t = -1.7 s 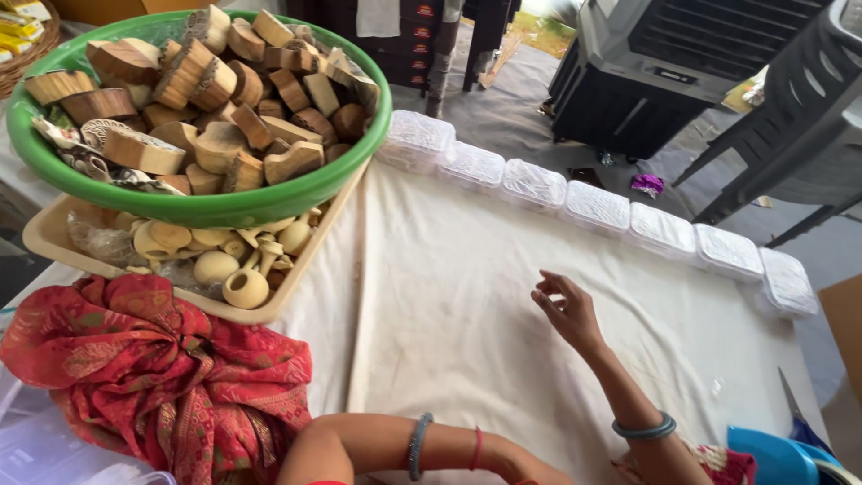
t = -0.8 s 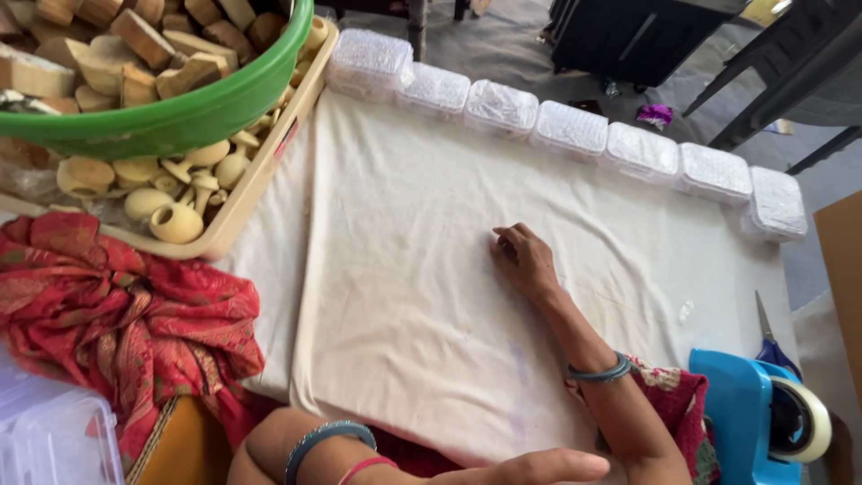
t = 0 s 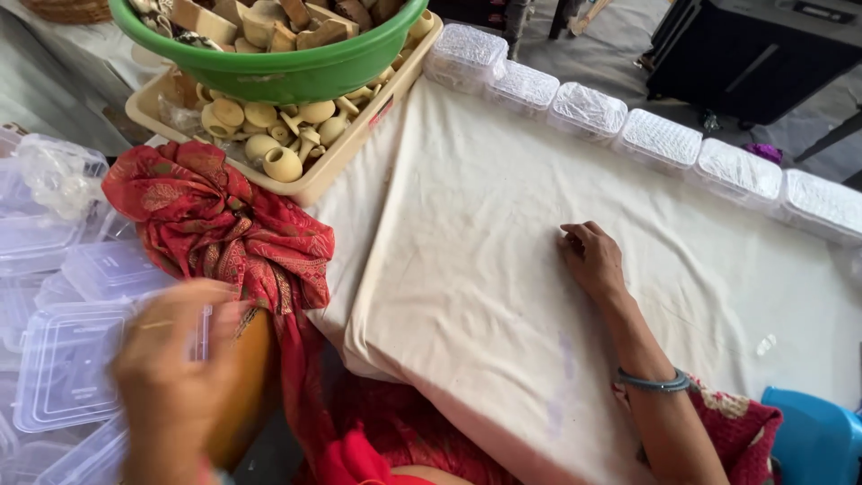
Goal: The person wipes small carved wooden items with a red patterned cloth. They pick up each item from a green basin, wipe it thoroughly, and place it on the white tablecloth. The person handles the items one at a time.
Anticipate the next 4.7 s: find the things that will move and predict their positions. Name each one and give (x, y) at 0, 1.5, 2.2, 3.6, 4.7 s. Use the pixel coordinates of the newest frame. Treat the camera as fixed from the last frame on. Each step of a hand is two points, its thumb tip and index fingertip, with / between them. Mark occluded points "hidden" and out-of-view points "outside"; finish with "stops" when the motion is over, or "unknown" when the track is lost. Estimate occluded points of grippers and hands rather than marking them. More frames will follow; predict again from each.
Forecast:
carved wooden printing block: hidden hidden hidden (559, 222) (583, 252)
small red patterned wiping cloth: (727, 428) (727, 428) (727, 428) (727, 428) (652, 243)
left hand: (237, 316)/(215, 307) outside outside (558, 198)/(572, 199) (583, 273)/(571, 240)
right hand: (563, 240)/(563, 230) (563, 241)/(561, 233) (561, 238)/(561, 234) (619, 286)/(620, 262) (676, 264)/(670, 237)

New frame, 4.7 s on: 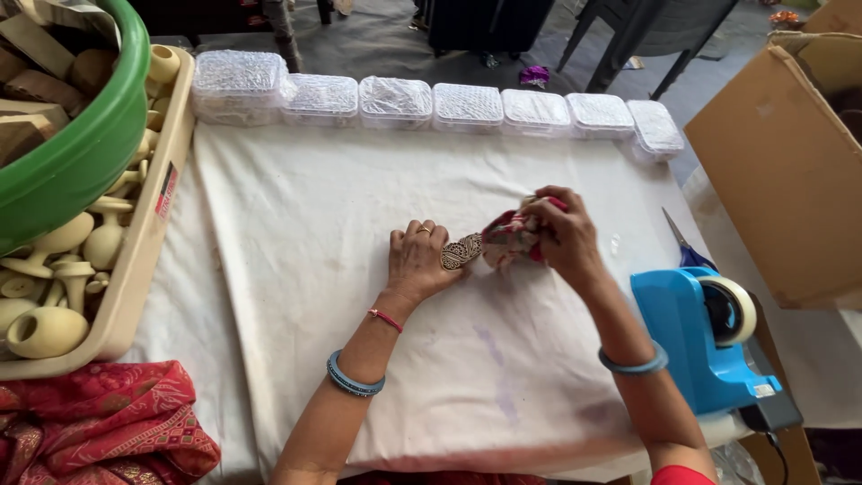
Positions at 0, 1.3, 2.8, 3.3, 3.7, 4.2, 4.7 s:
carved wooden printing block: (461, 251) (475, 240) (464, 250) stops
small red patterned wiping cloth: (519, 233) (513, 259) (506, 251) (512, 253) (513, 251) stops
left hand: (470, 272)/(445, 244) (465, 264)/(455, 252) (468, 261)/(459, 240) outside (362, 449)/(361, 430) (380, 484)/(387, 452) outside/(406, 468)
right hand: (541, 229)/(526, 209) (466, 261)/(469, 244) (473, 239)/(475, 228) (493, 240)/(497, 225) (499, 255)/(503, 224) outside (505, 483)/(512, 472)

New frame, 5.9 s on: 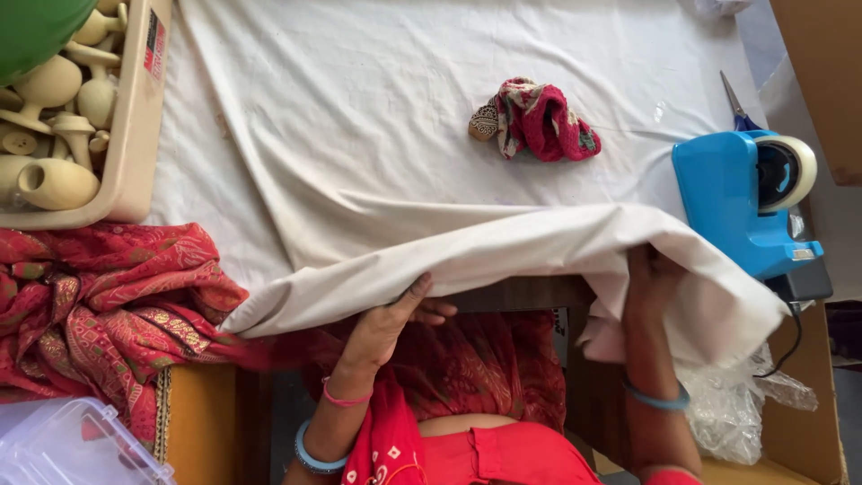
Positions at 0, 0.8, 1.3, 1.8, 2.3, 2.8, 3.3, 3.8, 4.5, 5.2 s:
carved wooden printing block: (483, 123) (483, 123) (483, 123) (483, 123) (483, 123) (483, 123) (483, 123) (483, 130) (507, 119) (505, 121)
white tablecloth: (438, 168) (435, 169) (429, 170) (433, 180) (439, 185) (442, 192) (429, 182) stops
left hand: (419, 287)/(430, 277) (476, 297)/(459, 302) (470, 305)/(486, 283) (429, 333)/(466, 321) (412, 330)/(447, 295) (312, 371)/(339, 336) (416, 197)/(415, 161) (484, 156)/(469, 120) (501, 142)/(500, 113) (498, 134)/(498, 110)
right hand: (634, 246)/(652, 237) (573, 349)/(583, 327) (581, 276)/(614, 243) (632, 422)/(619, 404) (541, 335)/(524, 284) (545, 336)/(525, 309) (494, 169)/(527, 88) (518, 123)/(511, 87) (533, 122)/(528, 95) (528, 137)/(515, 107)

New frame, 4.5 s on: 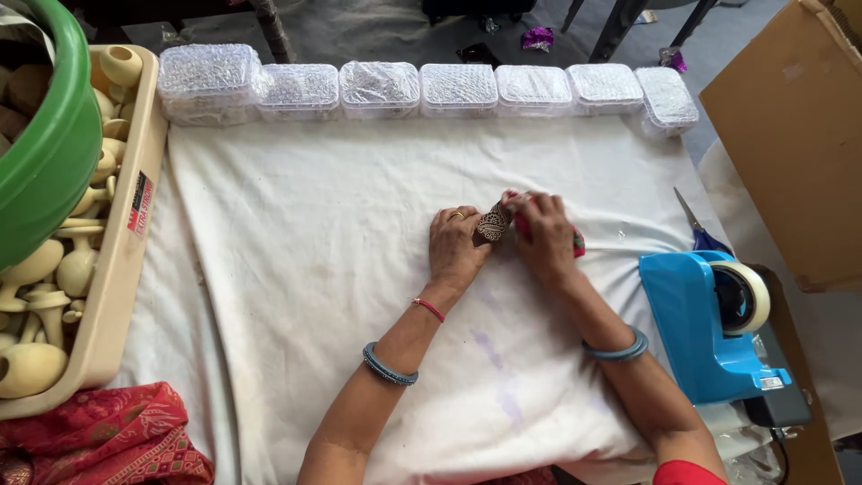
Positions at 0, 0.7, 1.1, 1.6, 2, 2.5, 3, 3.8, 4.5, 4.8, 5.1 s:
carved wooden printing block: (492, 225) (490, 226) (491, 221) (485, 197) (495, 213) (486, 218) (487, 215) (487, 207) (477, 215) (482, 213) (498, 210)
small red patterned wiping cloth: (533, 224) (532, 230) (531, 223) (549, 211) (522, 216) (510, 222) (518, 221) (535, 220) (504, 218) (509, 217) (524, 221)
left hand: (488, 246)/(484, 219) (484, 238)/(482, 216) (486, 244)/(480, 215) (483, 208)/(480, 207) (489, 210)/(499, 225) (471, 201)/(484, 221) (491, 226)/(487, 203) (485, 214)/(478, 205) (486, 211)/(487, 200) (497, 220)/(494, 204) (498, 225)/(493, 205)
right hand: (517, 227)/(510, 204) (513, 243)/(499, 217) (514, 233)/(502, 205) (548, 202)/(549, 179) (509, 213)/(511, 188) (509, 229)/(497, 200) (522, 216)/(518, 195) (538, 209)/(536, 187) (502, 226)/(496, 206) (509, 227)/(503, 209) (523, 209)/(524, 189)

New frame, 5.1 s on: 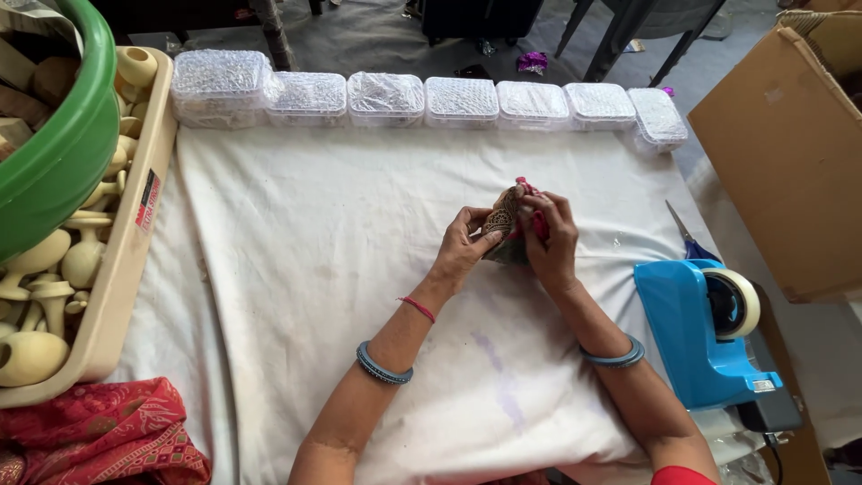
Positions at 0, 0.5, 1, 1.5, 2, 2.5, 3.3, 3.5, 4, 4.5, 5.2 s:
carved wooden printing block: (500, 217) (486, 225) (481, 214) (486, 216) (484, 207) (499, 201) (486, 225) (493, 221) (493, 219) (502, 236) (479, 213)
small red patterned wiping cloth: (525, 225) (513, 228) (514, 243) (509, 240) (514, 236) (506, 247) (510, 253) (517, 244) (517, 242) (517, 257) (503, 238)
left hand: (499, 231)/(495, 212) (484, 216)/(478, 196) (470, 205)/(485, 197) (475, 208)/(494, 213) (479, 208)/(486, 194) (498, 233)/(490, 196) (491, 229)/(485, 214) (499, 229)/(489, 213) (497, 229)/(484, 218) (490, 219)/(501, 216) (471, 210)/(471, 187)
right hand: (524, 216)/(525, 197) (492, 246)/(495, 227) (511, 229)/(523, 227) (500, 222)/(504, 202) (521, 218)/(524, 204) (497, 230)/(493, 211) (512, 234)/(507, 213) (520, 218)/(517, 202) (527, 214)/(525, 203) (526, 211)/(522, 215) (476, 252)/(492, 208)

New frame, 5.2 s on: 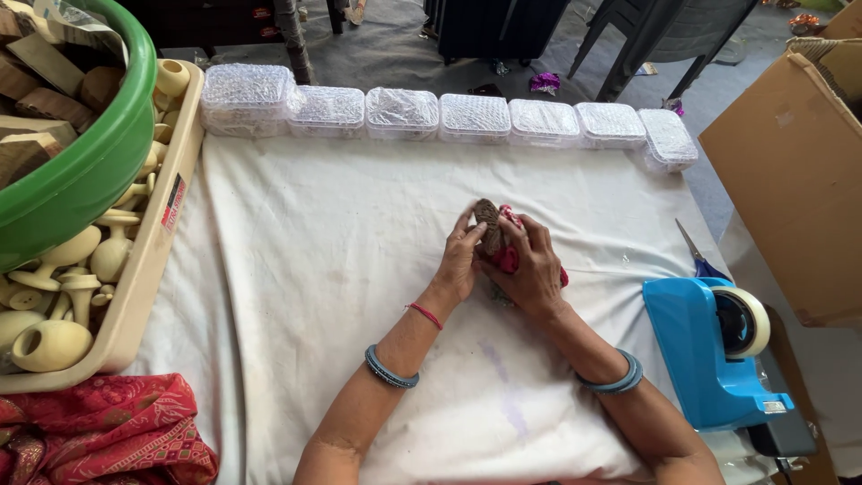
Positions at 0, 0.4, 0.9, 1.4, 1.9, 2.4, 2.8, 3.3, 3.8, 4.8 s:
carved wooden printing block: (488, 225) (510, 231) (499, 226) (490, 239) (495, 231) (492, 239) (503, 241) (494, 223) (503, 223) hidden
small red patterned wiping cloth: (510, 251) (529, 262) (521, 241) (511, 241) (519, 256) (527, 258) (532, 255) (541, 239) (533, 256) (514, 238)
left hand: (480, 222)/(480, 200) (488, 219)/(492, 223) (502, 229)/(489, 234) (487, 222)/(483, 228) (494, 235)/(484, 233) (491, 248)/(489, 222) (493, 252)/(490, 207) (492, 235)/(481, 210) (485, 243)/(488, 220) (475, 210)/(495, 234)
right hand: (484, 264)/(501, 221) (533, 226)/(528, 216) (520, 235)/(530, 200) (511, 247)/(506, 222) (516, 244)/(516, 215) (520, 236)/(522, 215) (532, 238)/(528, 218) (547, 220)/(547, 202) (504, 257)/(486, 233) (500, 243)/(501, 214)

